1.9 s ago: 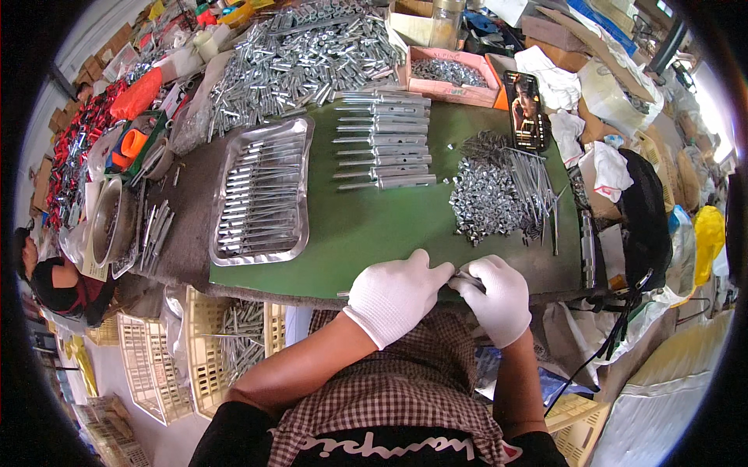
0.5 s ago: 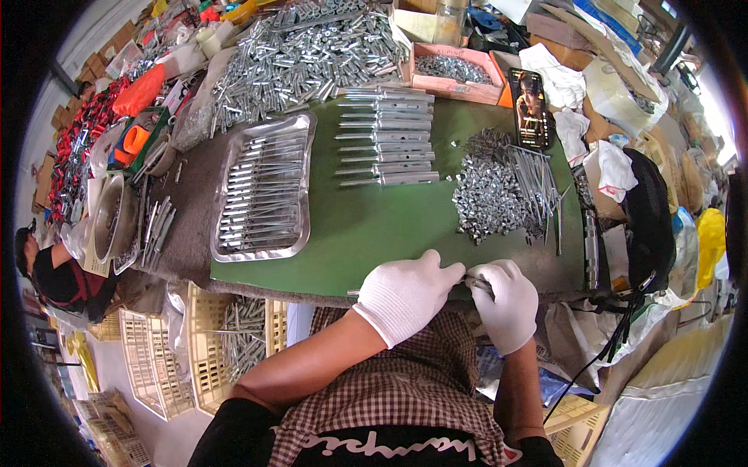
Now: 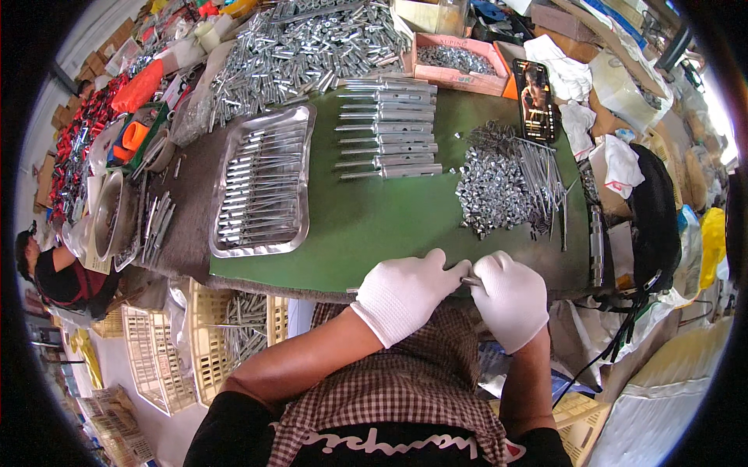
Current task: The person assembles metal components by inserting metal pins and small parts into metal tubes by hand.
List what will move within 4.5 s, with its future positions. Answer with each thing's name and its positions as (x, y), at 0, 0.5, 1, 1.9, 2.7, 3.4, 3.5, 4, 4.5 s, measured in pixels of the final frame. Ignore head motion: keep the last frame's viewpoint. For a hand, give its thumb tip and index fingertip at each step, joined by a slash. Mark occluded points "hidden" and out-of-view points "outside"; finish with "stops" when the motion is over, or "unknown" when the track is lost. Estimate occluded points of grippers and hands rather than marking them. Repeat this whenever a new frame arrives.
pair of metal tubes with rods: (421, 285) (419, 282) (418, 278) (426, 272) (421, 267) hidden hidden hidden hidden
pair of metal tubes with rods: (395, 172) (395, 172) (395, 172) (395, 172) (395, 172) (391, 174) (394, 178) (386, 233) (419, 264)
bunch of thin metal pins and springs: (481, 276) (480, 273) (524, 247) (529, 250) (516, 267) (491, 268) (491, 270) (494, 256) (492, 257)
left hand: (444, 284)/(464, 262) (441, 284)/(458, 262) (439, 282)/(460, 261) (456, 276)/(452, 261) (446, 272)/(452, 262) (426, 196)/(430, 177) (419, 187)/(415, 175) (412, 247)/(420, 226) (436, 276)/(445, 255)
right hand: (474, 280)/(489, 280) (466, 278)/(485, 271) (548, 224)/(519, 256) (551, 231)/(522, 262) (519, 252)/(502, 277) (504, 240)/(479, 237) (502, 243)/(479, 239) (483, 254)/(468, 243) (476, 256)/(465, 269)

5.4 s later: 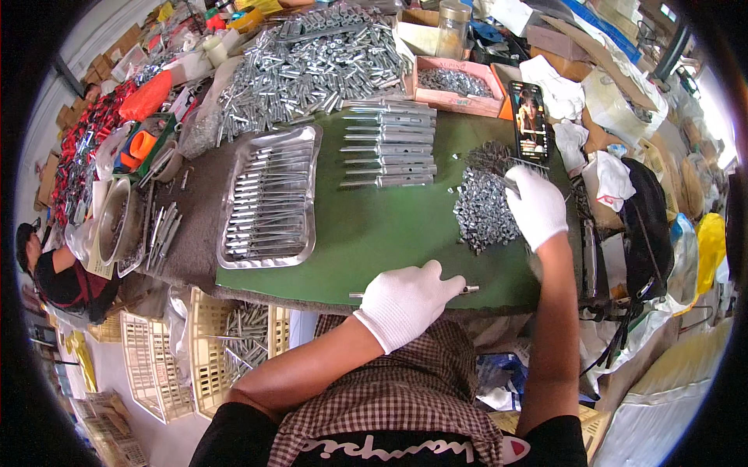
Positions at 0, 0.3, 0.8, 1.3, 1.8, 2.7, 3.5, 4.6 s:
pair of metal tubes with rods: (392, 181) (392, 181) (392, 181) (392, 181) (392, 181) (392, 181) (392, 181) (409, 280)
bunch of thin metal pins and springs: (513, 187) (488, 288) (512, 280) (496, 288) (485, 289) (507, 283) (488, 278) hidden
left hand: (439, 293)/(449, 287) (443, 291)/(452, 282) (439, 293)/(450, 281) (445, 293)/(451, 280) (441, 296)/(459, 279) (446, 294)/(449, 285) (400, 234)/(406, 211) (431, 295)/(437, 269)
right hand: (509, 191)/(507, 178) (474, 287)/(476, 277) (496, 270)/(501, 264) (482, 286)/(484, 281) (473, 293)/(485, 290) (499, 264)/(494, 291) (501, 245)/(476, 239) (476, 267)/(457, 272)

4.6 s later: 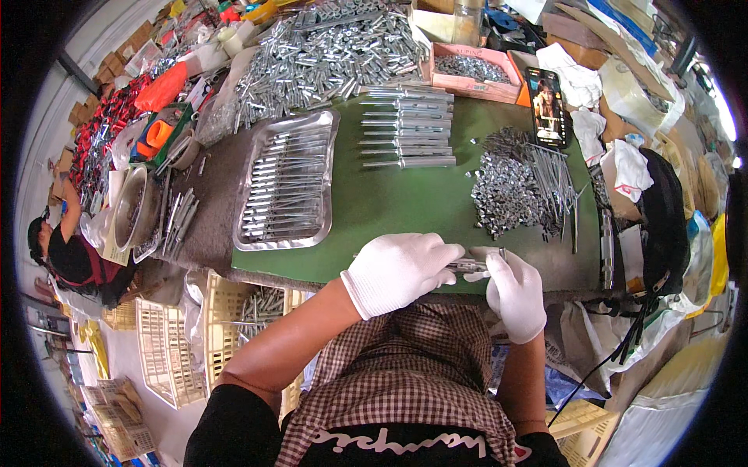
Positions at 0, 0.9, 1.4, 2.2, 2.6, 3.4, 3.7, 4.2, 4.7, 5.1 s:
pair of metal tubes with rods: (427, 264) (433, 277) (433, 274) (435, 276) (412, 163) stops
bunch of thin metal pins and springs: hidden (552, 183) (546, 164) (509, 267) (521, 256) (530, 235) (532, 221) (531, 232) (533, 242) (519, 272)
left hand: (448, 280)/(455, 254) (452, 277)/(464, 272) (453, 277)/(462, 271) (456, 278)/(467, 265) stops
right hand: (495, 253)/(475, 258) (547, 184)/(547, 179) (537, 165)/(542, 164) (489, 267)/(499, 260) (504, 252)/(510, 245) (518, 237)/(528, 225) (519, 219)/(535, 213) (521, 234)/(531, 229) (523, 243)/(532, 237) (503, 271)/(507, 261)

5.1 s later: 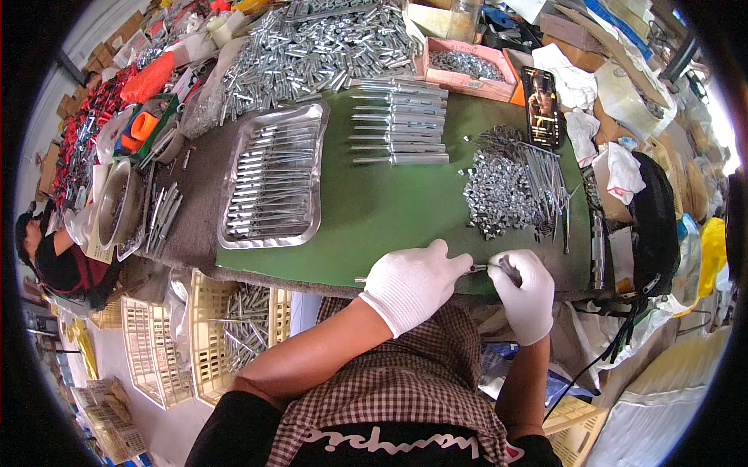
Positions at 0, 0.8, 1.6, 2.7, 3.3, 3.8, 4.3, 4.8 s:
pair of metal tubes with rods: (403, 159) (403, 159) (403, 159) (410, 182) (423, 264) (424, 272) stops
bunch of thin metal pins and springs: (510, 272) (492, 269) (524, 258) (502, 272) hidden hidden (516, 172) (496, 276)
left hand: (448, 277)/(456, 265) (444, 277)/(463, 260) (457, 268)/(452, 264) (421, 191)/(415, 178) (439, 278)/(452, 254) (445, 280)/(459, 275) (444, 278)/(456, 270) (450, 277)/(459, 267)
right hand: (494, 271)/(498, 261) (479, 270)/(488, 263) (535, 241)/(513, 267) (510, 247)/(489, 237) (490, 259)/(475, 259) (506, 251)/(501, 258) (507, 174)/(515, 174) (481, 276)/(485, 266)

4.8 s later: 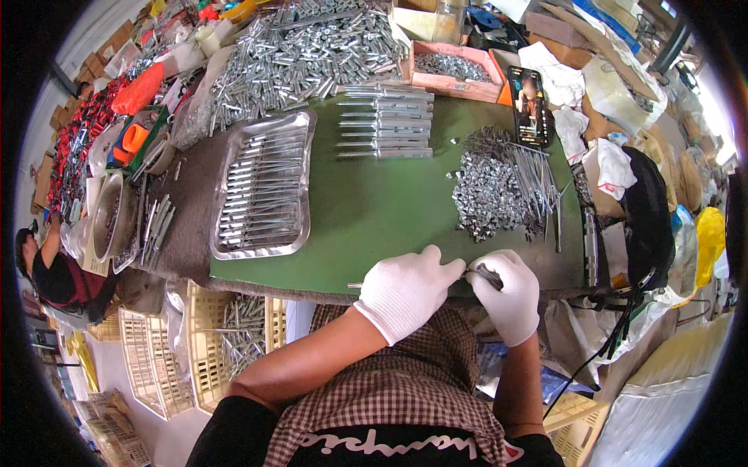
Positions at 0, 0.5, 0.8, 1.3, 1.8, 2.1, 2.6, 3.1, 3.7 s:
pair of metal tubes with rods: (418, 280) (419, 279) (419, 279) (418, 279) (417, 280) (420, 277) (417, 281) (260, 337) hidden
bunch of thin metal pins and springs: (489, 277) (491, 277) (508, 235) (491, 275) (483, 278) (492, 275) (508, 269) hidden hidden
left hand: (442, 280)/(451, 269) (441, 282)/(451, 270) (441, 281)/(448, 271) (442, 281)/(450, 269) (440, 282)/(458, 265) (442, 281)/(461, 263) (444, 281)/(448, 271) (266, 337)/(262, 321) (412, 81)/(394, 85)
right hand: (473, 278)/(477, 267) (481, 273)/(484, 265) (497, 237)/(505, 232) (477, 274)/(480, 267) (471, 279)/(478, 273) (506, 245)/(497, 241) (524, 241)/(495, 276) (516, 234)/(500, 234) (421, 238)/(426, 220)

